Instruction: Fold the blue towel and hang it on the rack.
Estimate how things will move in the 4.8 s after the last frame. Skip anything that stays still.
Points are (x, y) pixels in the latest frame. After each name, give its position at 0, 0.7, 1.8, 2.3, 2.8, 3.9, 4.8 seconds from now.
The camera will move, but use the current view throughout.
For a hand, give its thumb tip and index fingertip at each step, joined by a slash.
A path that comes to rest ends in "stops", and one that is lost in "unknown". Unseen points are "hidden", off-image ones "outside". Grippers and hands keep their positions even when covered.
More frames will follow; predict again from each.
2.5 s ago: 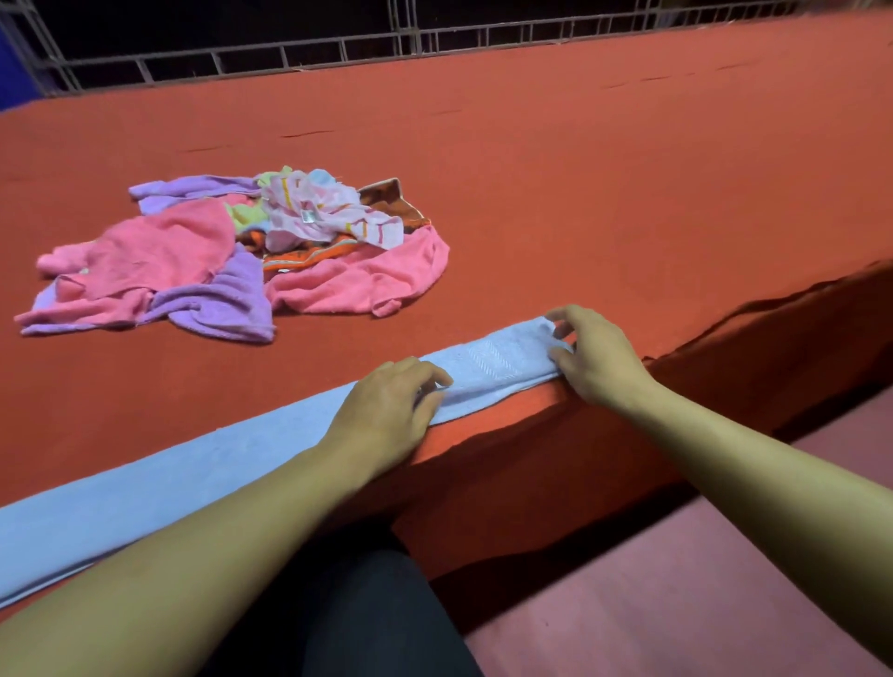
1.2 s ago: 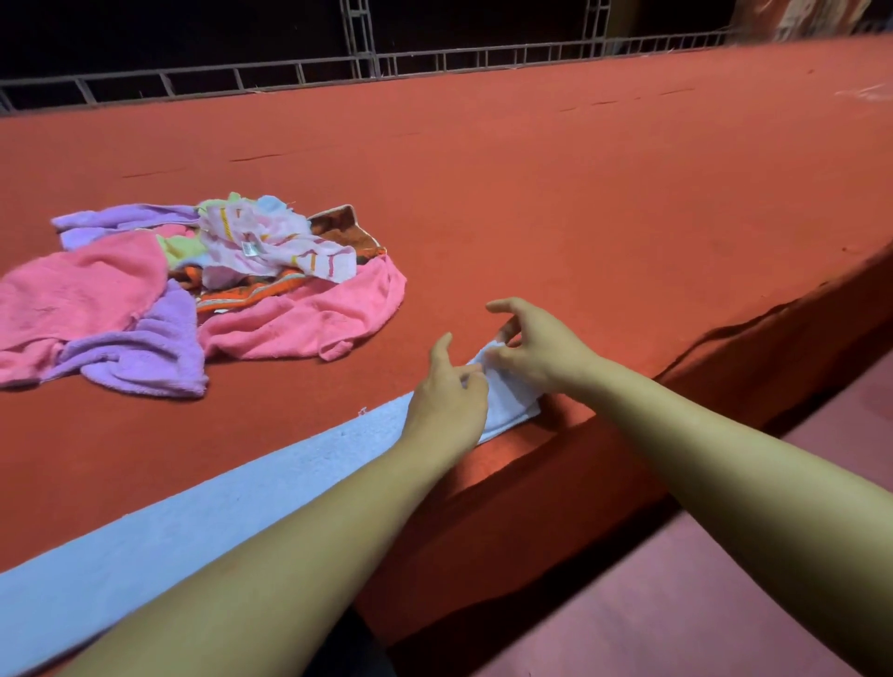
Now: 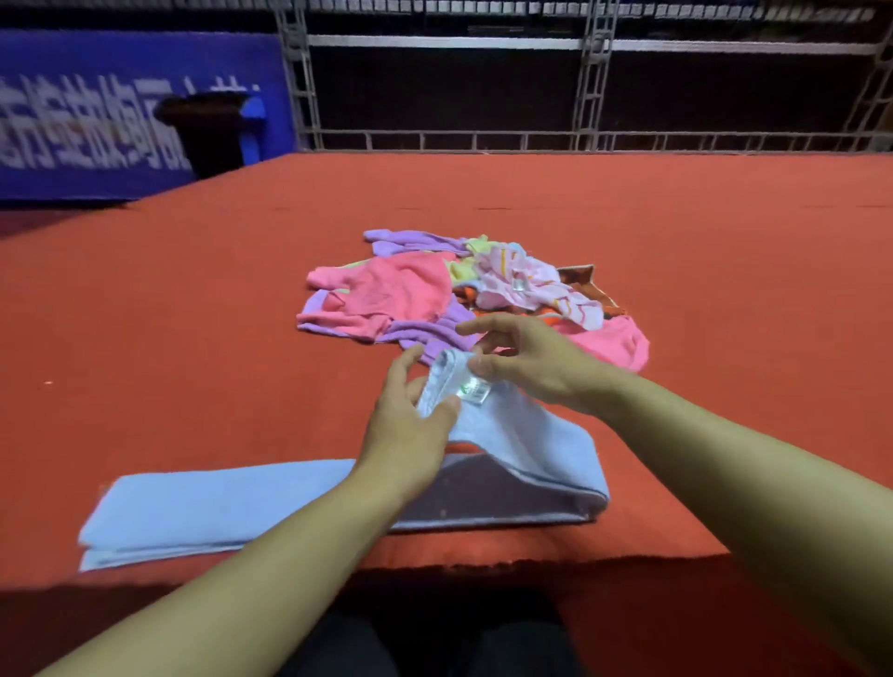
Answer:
light blue towel: (537, 468) (197, 522) (256, 504) (256, 504) (256, 504) (129, 414) hidden
left hand: (448, 402)/(428, 345) (102, 510)/(83, 458) (327, 465)/(336, 414) (382, 484)/(387, 436) (387, 470)/(395, 430) (150, 234)/(137, 192) unknown
right hand: (472, 362)/(458, 333) (136, 465)/(124, 430) (348, 479)/(351, 433) (395, 492)/(397, 443) (450, 433)/(446, 405) (172, 246)/(179, 198) unknown

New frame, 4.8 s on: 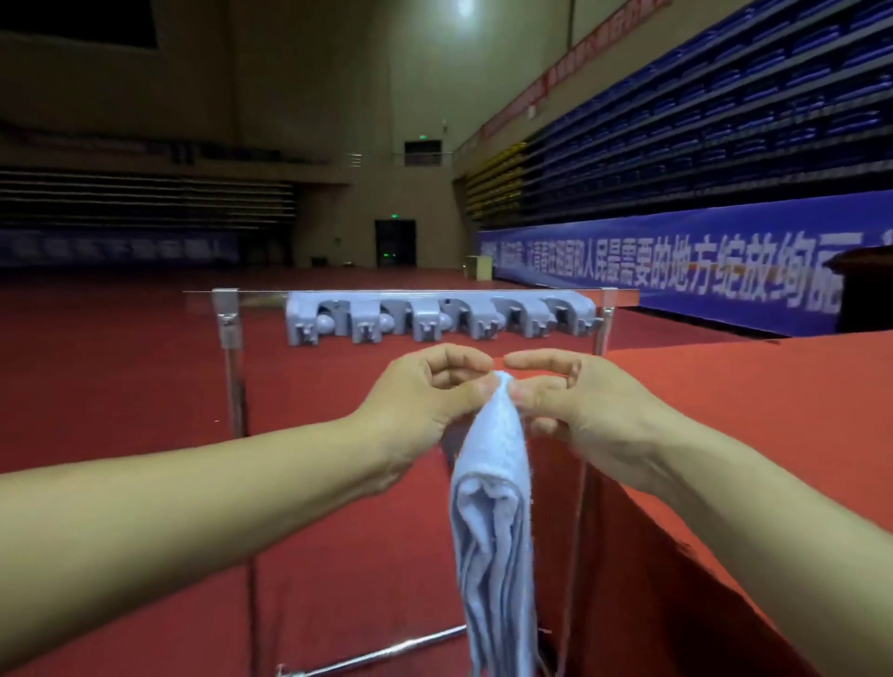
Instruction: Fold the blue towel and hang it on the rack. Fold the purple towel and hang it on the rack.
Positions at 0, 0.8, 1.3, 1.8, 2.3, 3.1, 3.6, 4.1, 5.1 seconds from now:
light blue towel: (494, 516) (293, 433) (317, 440) (307, 444) hidden hidden hidden hidden hidden
left hand: (499, 383)/(492, 372) (299, 314)/(286, 314) (290, 318)/(283, 313) (511, 298)/(511, 288) outside outside outside outside outside
right hand: (503, 393)/(500, 367) (299, 314)/(312, 293) (317, 323)/(322, 289) (528, 321)/(540, 293) outside outside outside outside unknown

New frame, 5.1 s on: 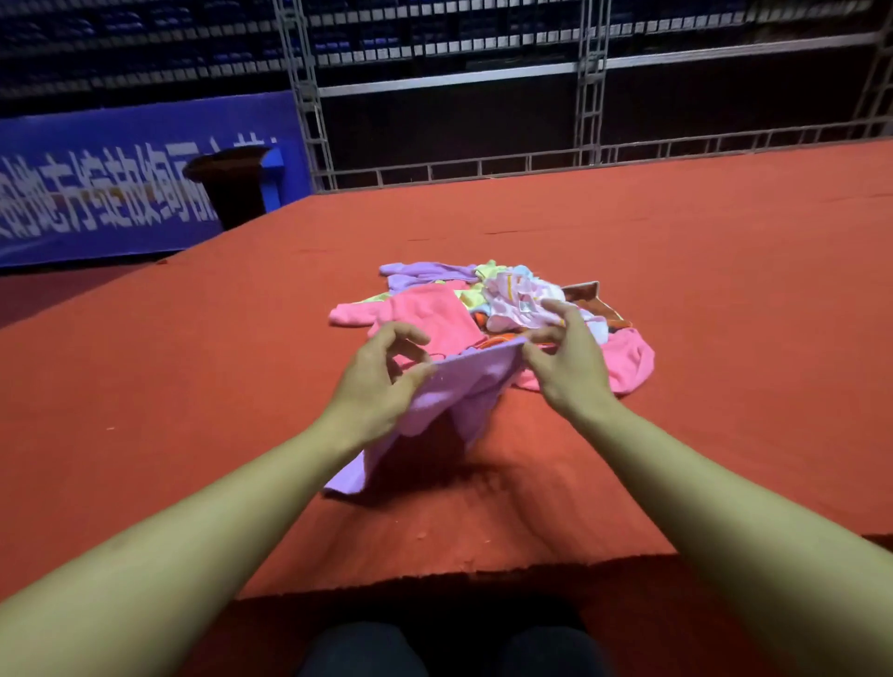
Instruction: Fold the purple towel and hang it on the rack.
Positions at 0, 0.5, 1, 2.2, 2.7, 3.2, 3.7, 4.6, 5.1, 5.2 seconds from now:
large purple towel: (440, 398) (457, 421) (442, 420) (570, 437) (624, 438) (651, 455) (645, 439) (604, 412) (546, 425) (547, 428)
left hand: (433, 365)/(428, 342) (468, 474)/(474, 448) (525, 422)/(525, 396) (578, 354)/(570, 329) (655, 356)/(645, 340) (688, 359)/(688, 343) (693, 345)/(686, 320) (405, 436)/(415, 415) (370, 469)/(373, 440) (354, 456)/(367, 430)
right hand: (525, 349)/(537, 302) (576, 428)/(560, 394) (589, 411)/(593, 382) (727, 427)/(733, 393) (818, 470)/(841, 444) (829, 466)/(835, 434) (851, 449)/(879, 418) (536, 441)/(536, 416) (412, 459)/(411, 439) (409, 455)/(410, 430)

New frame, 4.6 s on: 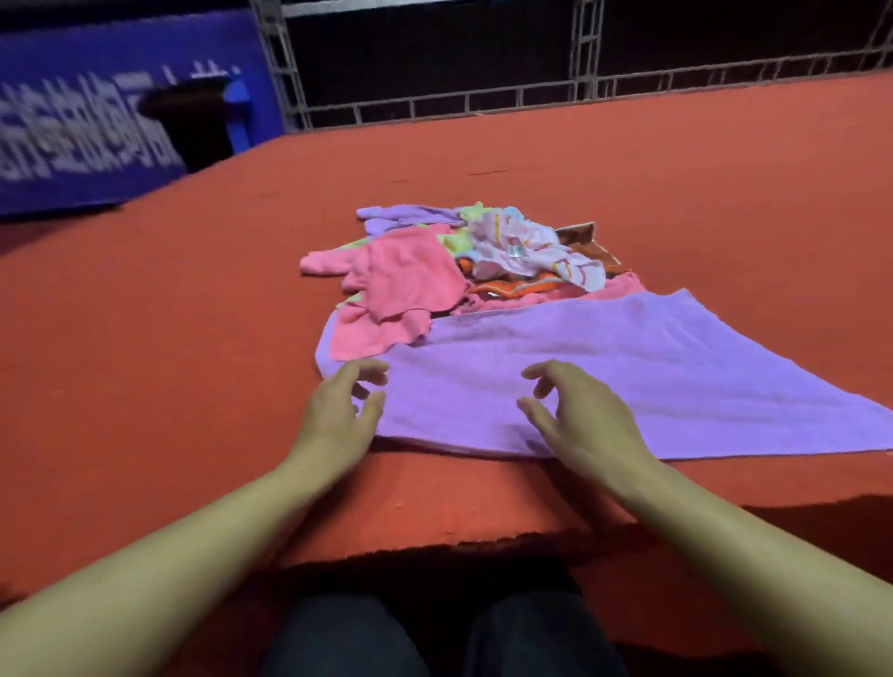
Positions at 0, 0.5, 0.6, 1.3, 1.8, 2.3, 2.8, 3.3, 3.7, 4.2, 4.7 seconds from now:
large purple towel: (600, 366) (534, 381) (535, 385) (535, 389) (476, 396) (476, 396) (476, 396) (446, 392) (446, 398) (468, 384) (474, 403)
coral pink towel: (393, 283) (393, 283) (393, 283) (393, 283) (393, 283) (404, 278) (406, 301) (385, 269) stops
left hand: (375, 397)/(386, 373) (339, 434)/(341, 401) (319, 420)/(332, 390) (312, 456)/(319, 415) (279, 374)/(286, 362) (299, 320)/(297, 308) (311, 325)/(307, 307) (325, 338)/(318, 323) (299, 326)/(293, 311) (271, 383)/(266, 381) (253, 465)/(237, 434)
right hand: (522, 399)/(522, 371) (383, 422)/(383, 400) (380, 418)/(381, 390) (366, 479)/(357, 426) (348, 414)/(336, 402) (363, 327)/(370, 282) (371, 244)/(377, 232) (373, 290)/(364, 280) (372, 327)/(364, 316) (337, 433)/(331, 411) (323, 491)/(306, 476)

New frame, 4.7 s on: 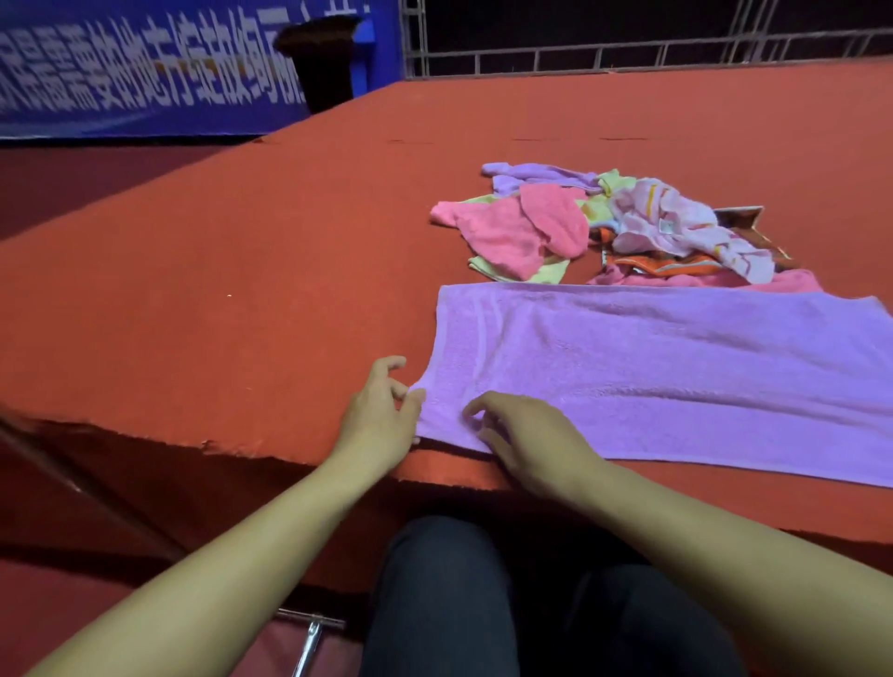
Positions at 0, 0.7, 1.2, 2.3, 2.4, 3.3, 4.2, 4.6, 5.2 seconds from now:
large purple towel: (656, 374) (666, 370) (641, 369) (704, 395) (709, 397) (765, 390) (758, 408) (758, 408) (603, 411)
left hand: (418, 388)/(404, 358) (603, 389)/(611, 372) (828, 466)/(832, 454) (795, 292)/(799, 285) (791, 296)/(791, 290) outside outside (832, 418)/(849, 397) (455, 320)/(457, 304)
right hand: (481, 425)/(465, 408) (670, 421)/(660, 387) outside (873, 303)/(852, 280) (872, 303)/(849, 283) outside outside outside (513, 299)/(500, 285)

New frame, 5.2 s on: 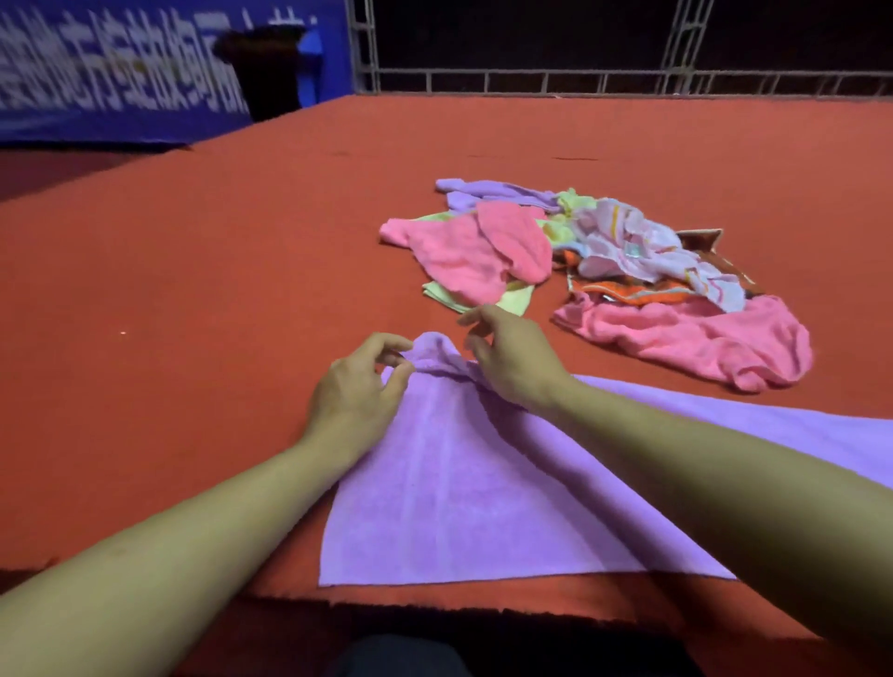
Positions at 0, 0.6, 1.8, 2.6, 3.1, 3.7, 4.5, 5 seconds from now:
large purple towel: (586, 475) (552, 471) (614, 475) (619, 484) (606, 453) (574, 437) (661, 482) (654, 481)
left hand: (405, 366)/(408, 347) (373, 359)/(367, 338) (334, 467)/(338, 424) (327, 556)/(322, 516) (335, 560)/(335, 528) (315, 528)/(310, 490) (544, 528)/(560, 502) (543, 496)/(562, 480)
right hand: (475, 337)/(459, 321) (434, 325)/(415, 302) (353, 475)/(350, 415) (371, 458)/(355, 410) (370, 395)/(363, 370) (351, 384)/(347, 360) (709, 526)/(688, 498) (724, 508)/(703, 480)

